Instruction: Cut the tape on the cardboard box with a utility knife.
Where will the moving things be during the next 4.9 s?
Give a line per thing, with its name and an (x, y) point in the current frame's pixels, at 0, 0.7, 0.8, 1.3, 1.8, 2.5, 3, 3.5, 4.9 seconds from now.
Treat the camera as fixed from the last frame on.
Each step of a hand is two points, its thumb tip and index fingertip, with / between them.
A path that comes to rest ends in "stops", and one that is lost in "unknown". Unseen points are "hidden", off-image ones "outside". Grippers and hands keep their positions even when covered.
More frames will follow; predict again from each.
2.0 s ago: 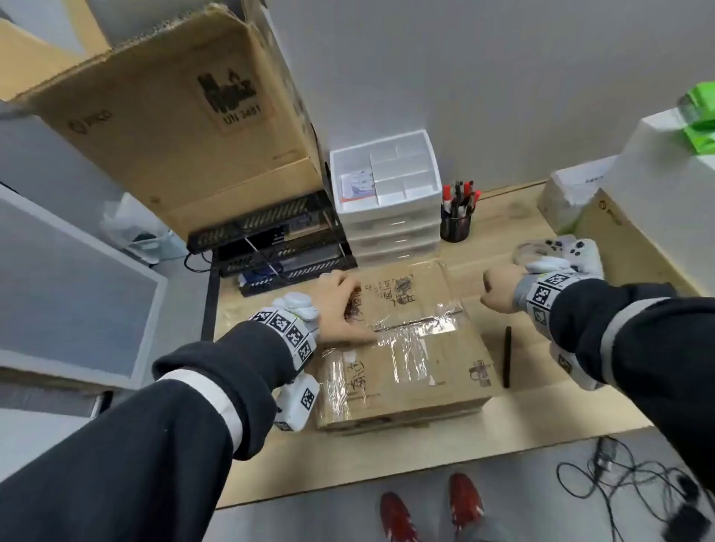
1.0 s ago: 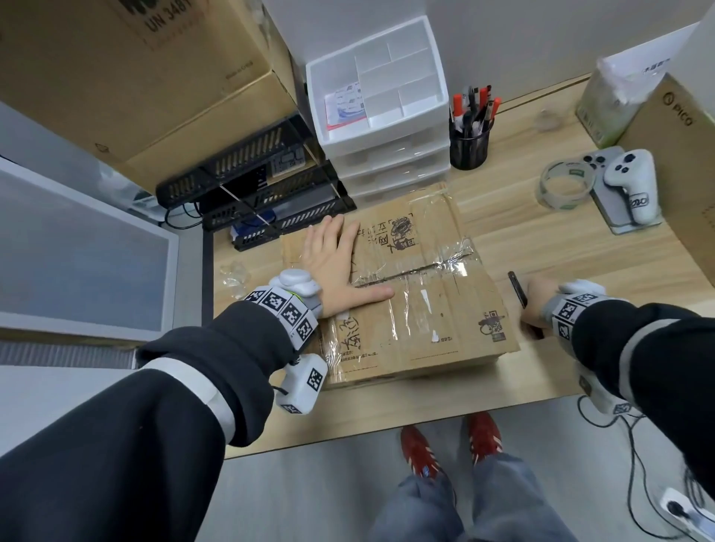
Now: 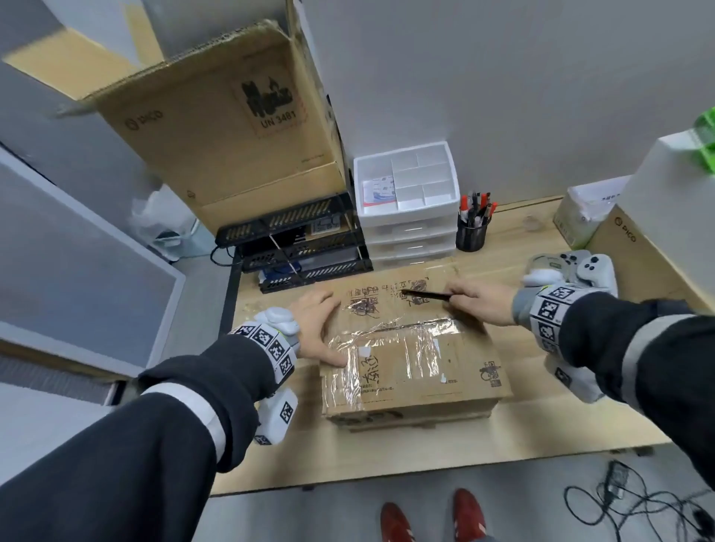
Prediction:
black utility knife: (433, 295) (394, 320) (394, 319) (395, 298) (369, 304) (357, 311) (365, 312) (374, 312) (399, 312)
left hand: (347, 363)/(338, 294) (348, 366)/(338, 303) (349, 365)/(338, 302) (341, 351)/(332, 298) (340, 359)/(327, 300) (340, 360)/(327, 313) (340, 359)/(328, 320) (340, 360)/(330, 326) (336, 354)/(327, 329)
right hand: (452, 297)/(450, 305) (409, 317)/(418, 325) (407, 315)/(417, 323) (409, 295)/(409, 299) (372, 291)/(372, 304) (356, 299)/(358, 323) (365, 302)/(364, 311) (373, 302)/(375, 311) (403, 300)/(404, 307)

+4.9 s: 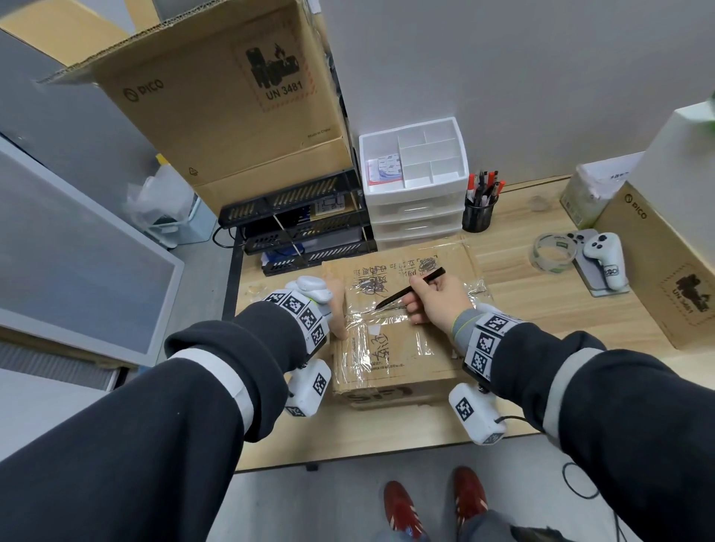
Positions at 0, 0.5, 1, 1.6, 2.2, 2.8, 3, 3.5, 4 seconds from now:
black utility knife: (410, 288) (409, 289) (413, 292) (425, 287) (439, 286) (449, 282) (448, 282) (474, 277) (484, 277)
left hand: (346, 332)/(336, 307) (346, 331)/(339, 308) (347, 336)/(337, 311) (378, 333)/(364, 289) (403, 347)/(383, 295) (413, 343)/(387, 293) (432, 335)/(406, 277) (433, 340)/(406, 288) (455, 331)/(429, 284)
right hand: (413, 277)/(414, 284) (401, 284)/(401, 297) (405, 287)/(405, 298) (415, 287)/(416, 293) (427, 292)/(428, 299) (440, 288)/(440, 291) (440, 288)/(441, 291) (463, 285)/(464, 287) (473, 284)/(473, 286)

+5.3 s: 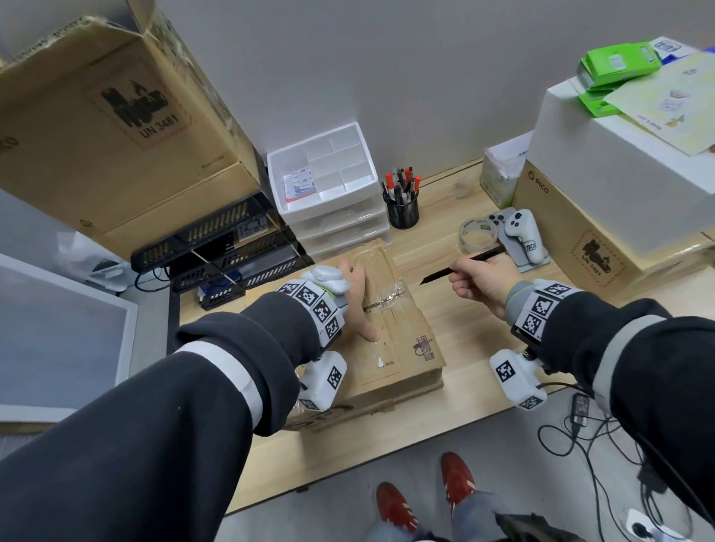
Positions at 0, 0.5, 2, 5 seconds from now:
black utility knife: (461, 265) (453, 263) (439, 298) (431, 291)
taped cardboard box: (349, 335) (349, 334) (348, 337) (326, 336)
left hand: (382, 340)/(355, 286) (372, 321)/(366, 265) (391, 319)/(367, 257) (242, 311)/(241, 322)
right hand: (450, 265)/(453, 266) (450, 254)/(440, 264) (443, 296)/(441, 305) (402, 303)/(407, 299)

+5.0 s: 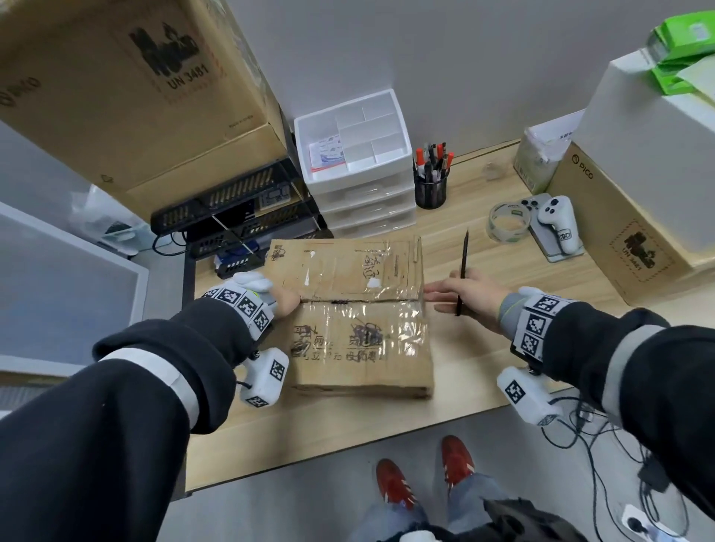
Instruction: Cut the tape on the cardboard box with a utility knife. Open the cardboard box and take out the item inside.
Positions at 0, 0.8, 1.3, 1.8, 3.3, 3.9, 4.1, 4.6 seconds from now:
black utility knife: (463, 274) (443, 274) (446, 279) (445, 283) (471, 300) (450, 293) (443, 295) hidden
left hand: (264, 280)/(263, 292) (393, 344)/(373, 249) (391, 345)/(372, 244) (394, 344)/(371, 254) (397, 345)/(368, 266) (379, 287)/(354, 235) (379, 285)/(354, 238) (356, 291)/(341, 243)
right hand: (432, 285)/(435, 281) (444, 280)/(446, 287) (447, 280)/(439, 289) (448, 285)/(440, 293) (474, 322)/(464, 314) (453, 300)/(450, 304) (445, 301)/(451, 301) (436, 276)/(434, 279)

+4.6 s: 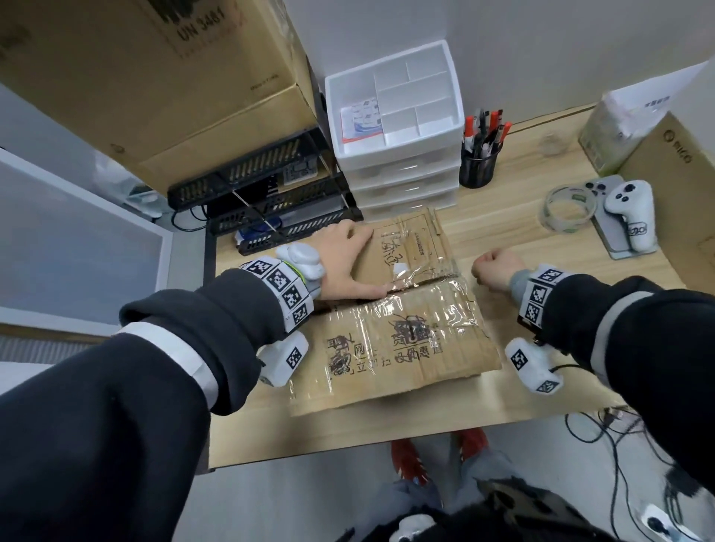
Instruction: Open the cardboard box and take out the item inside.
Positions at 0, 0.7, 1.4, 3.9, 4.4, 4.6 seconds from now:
taped cardboard box: (385, 307) (378, 318) (381, 319) (328, 349) (346, 344) (352, 342)
left hand: (391, 291)/(374, 230) (338, 292)/(331, 247) (332, 276)/(321, 261) unknown
right hand: (479, 270)/(477, 274) (435, 229)/(436, 229) (441, 259)/(441, 237) (439, 245)/(423, 258) (463, 239)/(442, 252) (476, 240)/(456, 253)

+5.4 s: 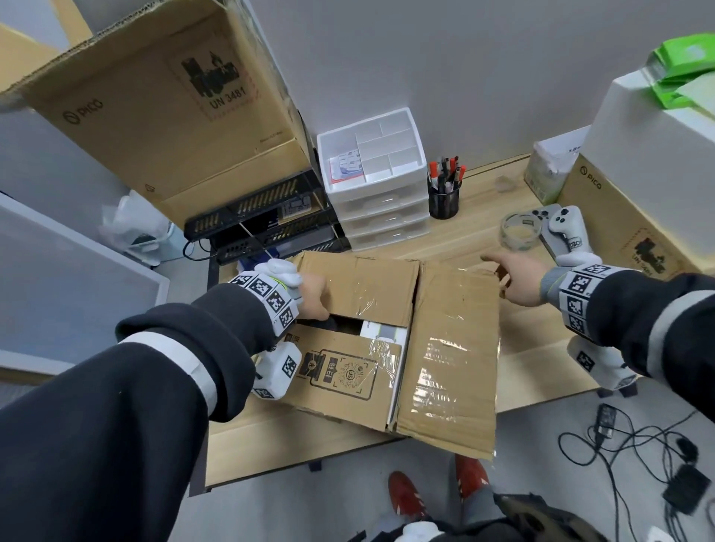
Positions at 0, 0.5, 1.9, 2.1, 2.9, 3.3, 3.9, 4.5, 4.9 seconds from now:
taped cardboard box: (357, 341) (356, 342) (331, 368) (334, 357) (344, 351) (345, 360) (339, 355) (343, 347) (347, 350)
left hand: (323, 315)/(315, 304) (332, 320)/(322, 321) (239, 427)/(236, 389) (259, 423)/(263, 383) unknown
right hand: (505, 289)/(481, 257) (432, 294)/(442, 298) (375, 294)/(388, 305) (380, 297)/(389, 312) (355, 310)/(364, 316) (379, 319)/(373, 307) (362, 241)/(382, 234) (383, 260)/(378, 246) (394, 252)/(386, 254)

